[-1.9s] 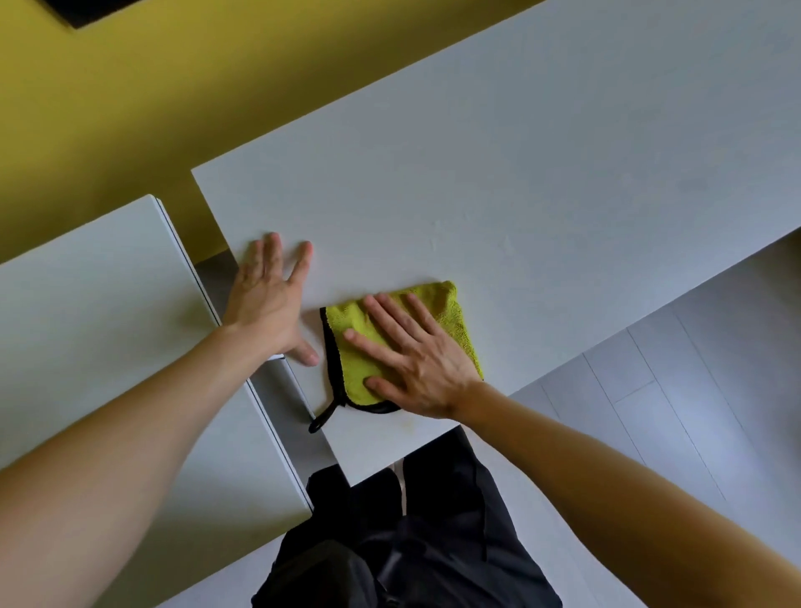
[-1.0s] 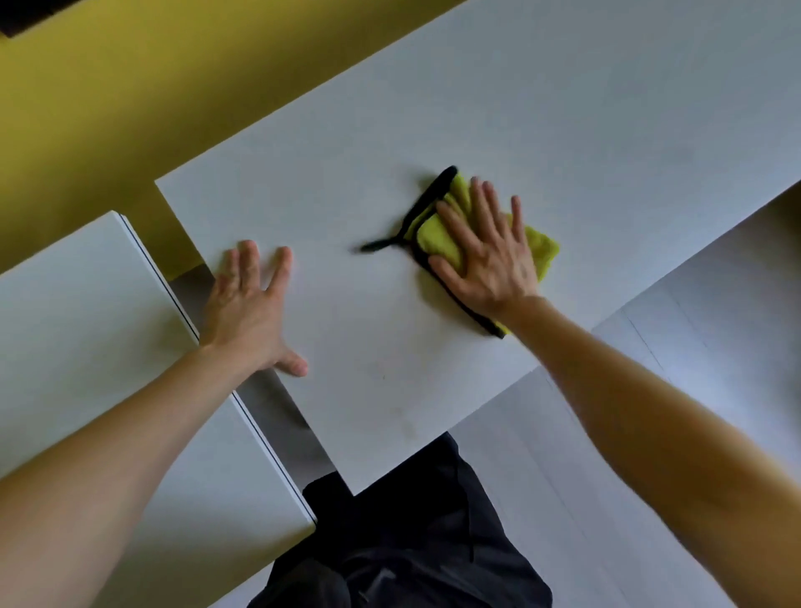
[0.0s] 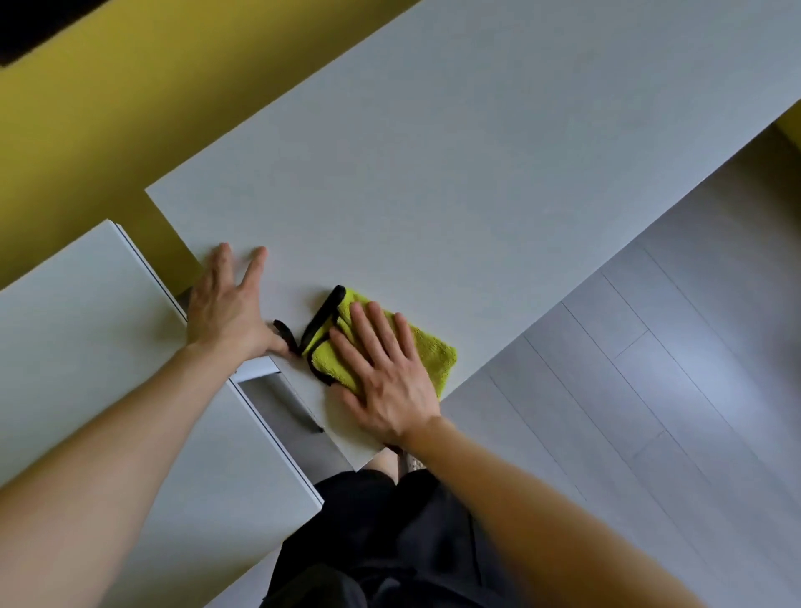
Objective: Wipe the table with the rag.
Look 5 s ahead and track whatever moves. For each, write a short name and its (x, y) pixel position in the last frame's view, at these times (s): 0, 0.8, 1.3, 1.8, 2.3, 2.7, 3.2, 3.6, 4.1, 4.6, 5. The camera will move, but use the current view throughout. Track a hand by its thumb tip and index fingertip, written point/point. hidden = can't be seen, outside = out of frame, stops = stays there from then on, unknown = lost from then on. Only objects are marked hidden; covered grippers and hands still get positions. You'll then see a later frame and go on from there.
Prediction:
yellow rag with black trim: (380, 357) (396, 303) (361, 354) (381, 403) (379, 396) (338, 375) (286, 290) (299, 331) (281, 274) (210, 205) (210, 194)
left hand: (300, 351)/(258, 241) (312, 352)/(254, 240) (302, 355)/(251, 241) (299, 360)/(257, 249) (298, 361)/(257, 254) (297, 358)/(257, 255) (243, 297)/(216, 216) (214, 259)/(168, 183) (219, 260)/(170, 183) (210, 259)/(90, 212) (198, 300)/(95, 222)
right hand: (339, 386)/(336, 327) (369, 292)/(382, 249) (320, 365)/(343, 303) (349, 408)/(370, 354) (347, 403)/(369, 347) (284, 379)/(327, 323) (241, 308)/(264, 248) (265, 360)/(269, 299) (272, 294)/(246, 250) (206, 219)/(169, 187) (193, 218)/(164, 177)

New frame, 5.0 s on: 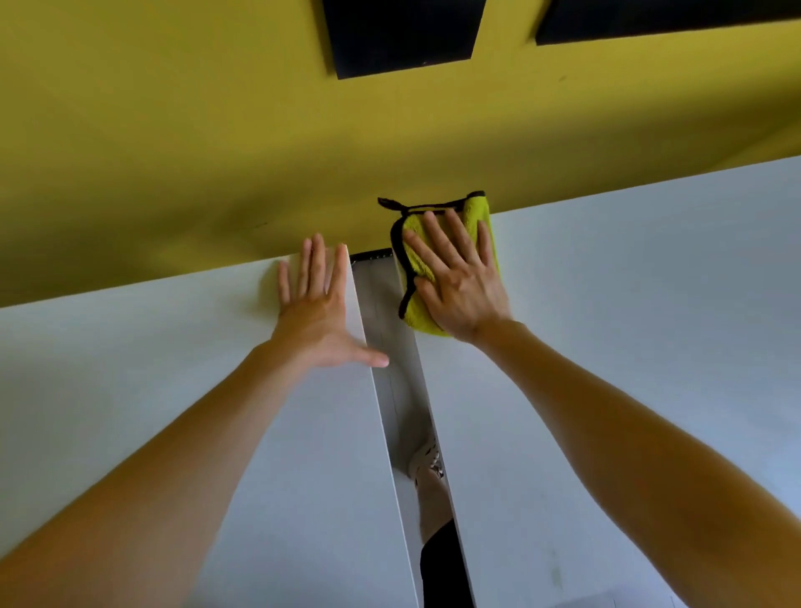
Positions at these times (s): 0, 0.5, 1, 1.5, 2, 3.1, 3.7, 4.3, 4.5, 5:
yellow rag with black trim: (447, 263) (428, 269) (424, 279) (451, 261) (536, 258) (569, 327) (643, 428) (759, 455) outside outside
left hand: (395, 364)/(334, 242) (375, 391)/(333, 259) (375, 392)/(331, 259) (374, 389)/(333, 257) (470, 307)/(459, 269) (483, 306)/(493, 281) (594, 392)/(591, 363) (655, 422)/(661, 394) stops
right hand: (419, 277)/(413, 229) (401, 274)/(407, 225) (392, 292)/(392, 240) (401, 269)/(415, 222) (491, 259)/(510, 216) (535, 336)/(547, 296) (614, 442)/(620, 397) (730, 462)/(738, 426) outside outside

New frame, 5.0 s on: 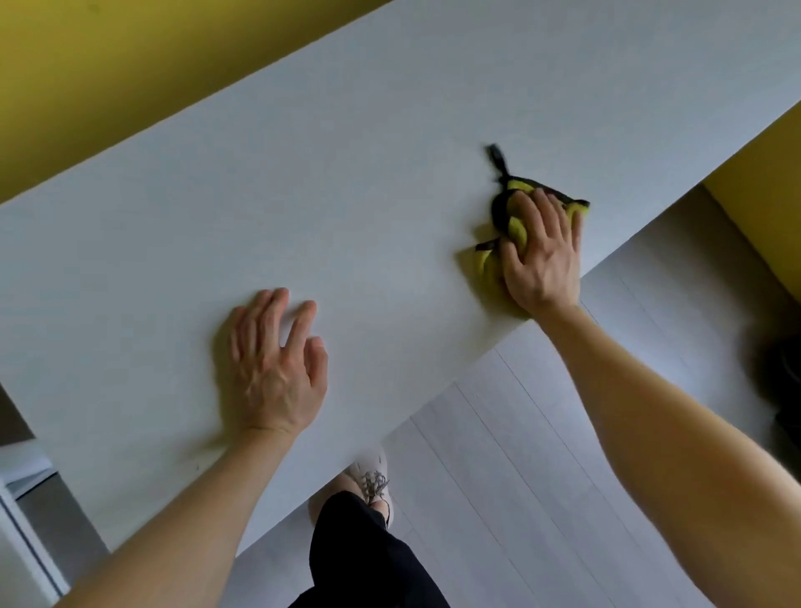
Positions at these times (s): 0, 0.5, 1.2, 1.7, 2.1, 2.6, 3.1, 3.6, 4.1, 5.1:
yellow rag with black trim: (531, 238) (420, 304) (379, 255) (377, 194) (431, 92) (406, 90) (319, 122) (231, 148) (281, 117) (355, 118)
left hand: (305, 330)/(301, 300) (289, 249)/(274, 220) (295, 247)/(278, 216) (284, 253)/(239, 226) (282, 258)/(239, 228) (286, 257)/(240, 229) (285, 257)/(241, 229) (283, 257)/(239, 229) (285, 258)/(239, 228) (282, 257)/(234, 236)
right hand: (505, 239)/(519, 195) (387, 322)/(382, 272) (363, 286)/(332, 245) (355, 221)/(334, 173) (408, 102)/(403, 61) (386, 106)/(370, 66) (303, 138)/(277, 104) (206, 168)/(182, 140) (256, 138)/(244, 102) (339, 136)/(318, 101)

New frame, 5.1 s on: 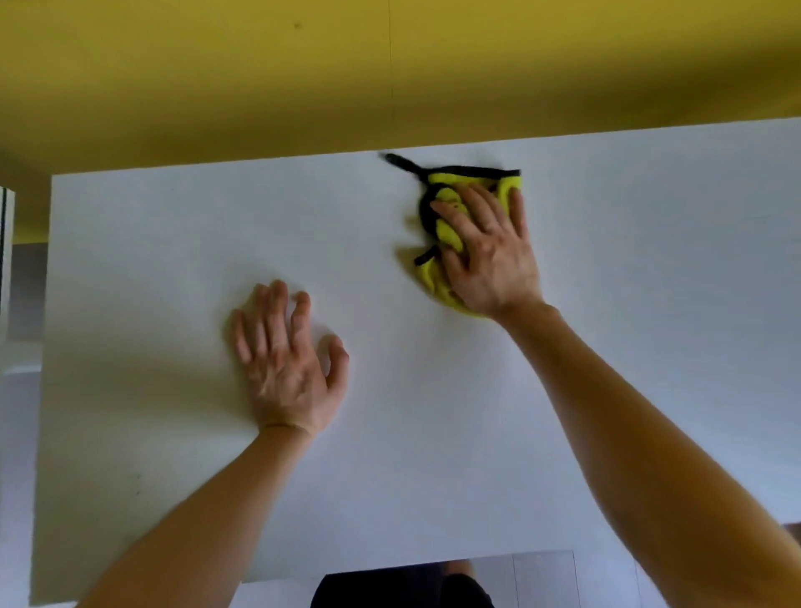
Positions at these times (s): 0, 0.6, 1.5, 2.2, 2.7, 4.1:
yellow rag with black trim: (471, 236) (447, 277) (450, 259) (598, 379) (727, 455) (709, 304)
left hand: (325, 335)/(292, 294) (324, 335)/(294, 293) (234, 472)/(189, 336) (262, 422)/(237, 343) (537, 423)/(563, 339) (594, 354)/(593, 231)
right hand: (444, 246)/(443, 201) (424, 290)/(420, 232) (415, 258)/(429, 218) (552, 368)/(586, 334) (686, 438)/(725, 403) (658, 302)/(685, 255)

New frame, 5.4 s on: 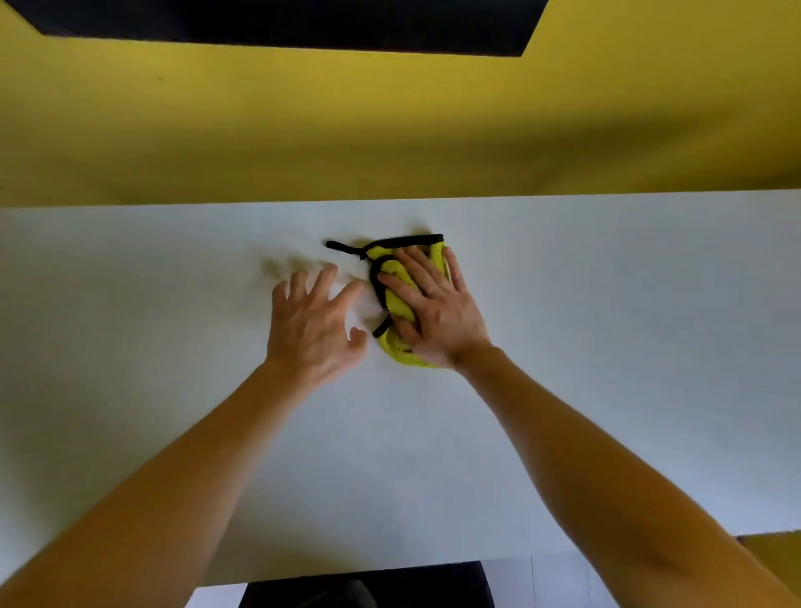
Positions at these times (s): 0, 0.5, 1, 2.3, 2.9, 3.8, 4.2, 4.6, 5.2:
yellow rag with black trim: (414, 298) (401, 245) (440, 244) (518, 246) (547, 271) (748, 286) (690, 339) (577, 425) (583, 456)
left hand: (361, 326)/(354, 279) (359, 308)/(344, 272) (360, 308)/(346, 267) (476, 326)/(460, 287) (476, 326)/(461, 286) (541, 395)/(536, 356) (527, 391)/(538, 355) (508, 395)/(521, 366) (502, 409)/(515, 375)
right hand: (396, 311)/(386, 265) (368, 257)/(371, 216) (410, 251)/(423, 213) (475, 275)/(492, 228) (505, 298)/(524, 242) (706, 284)/(737, 259) (652, 338)/(681, 285) (532, 446)/(552, 393) (546, 470)/(563, 425)

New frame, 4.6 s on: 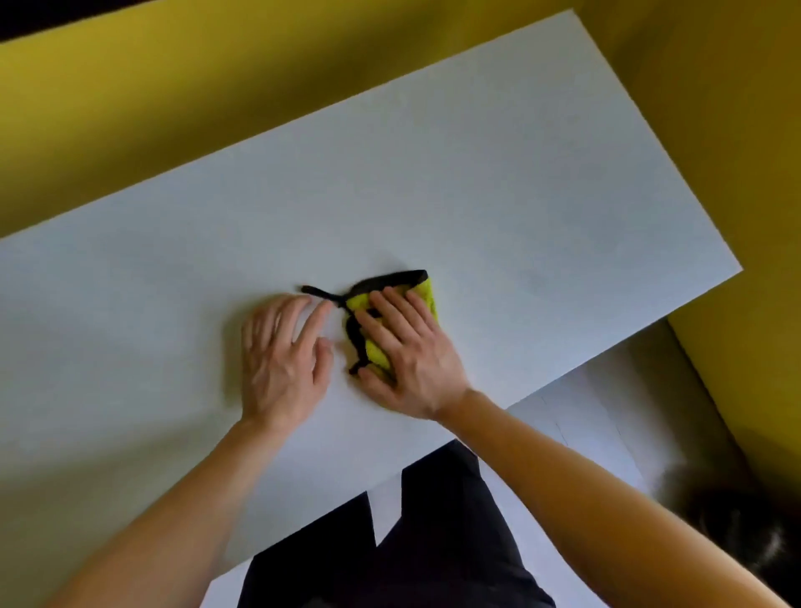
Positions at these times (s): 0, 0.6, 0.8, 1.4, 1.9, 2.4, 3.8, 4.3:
yellow rag with black trim: (393, 328) (413, 355) (561, 280) (542, 327) (664, 287) (648, 260) (564, 182) (574, 119)
left hand: (315, 330)/(319, 297) (316, 346)/(315, 308) (315, 345)/(316, 309) (312, 345)/(314, 310) (439, 297)/(428, 257) (473, 327)/(454, 218) (458, 252)/(420, 139) (457, 246)/(421, 137)
right hand: (357, 367)/(358, 309) (382, 385)/(385, 334) (521, 273)/(547, 243) (497, 318)/(525, 291) (627, 269)/(652, 247) (608, 256)/(621, 220) (521, 187)/(549, 139) (532, 120)/(563, 86)

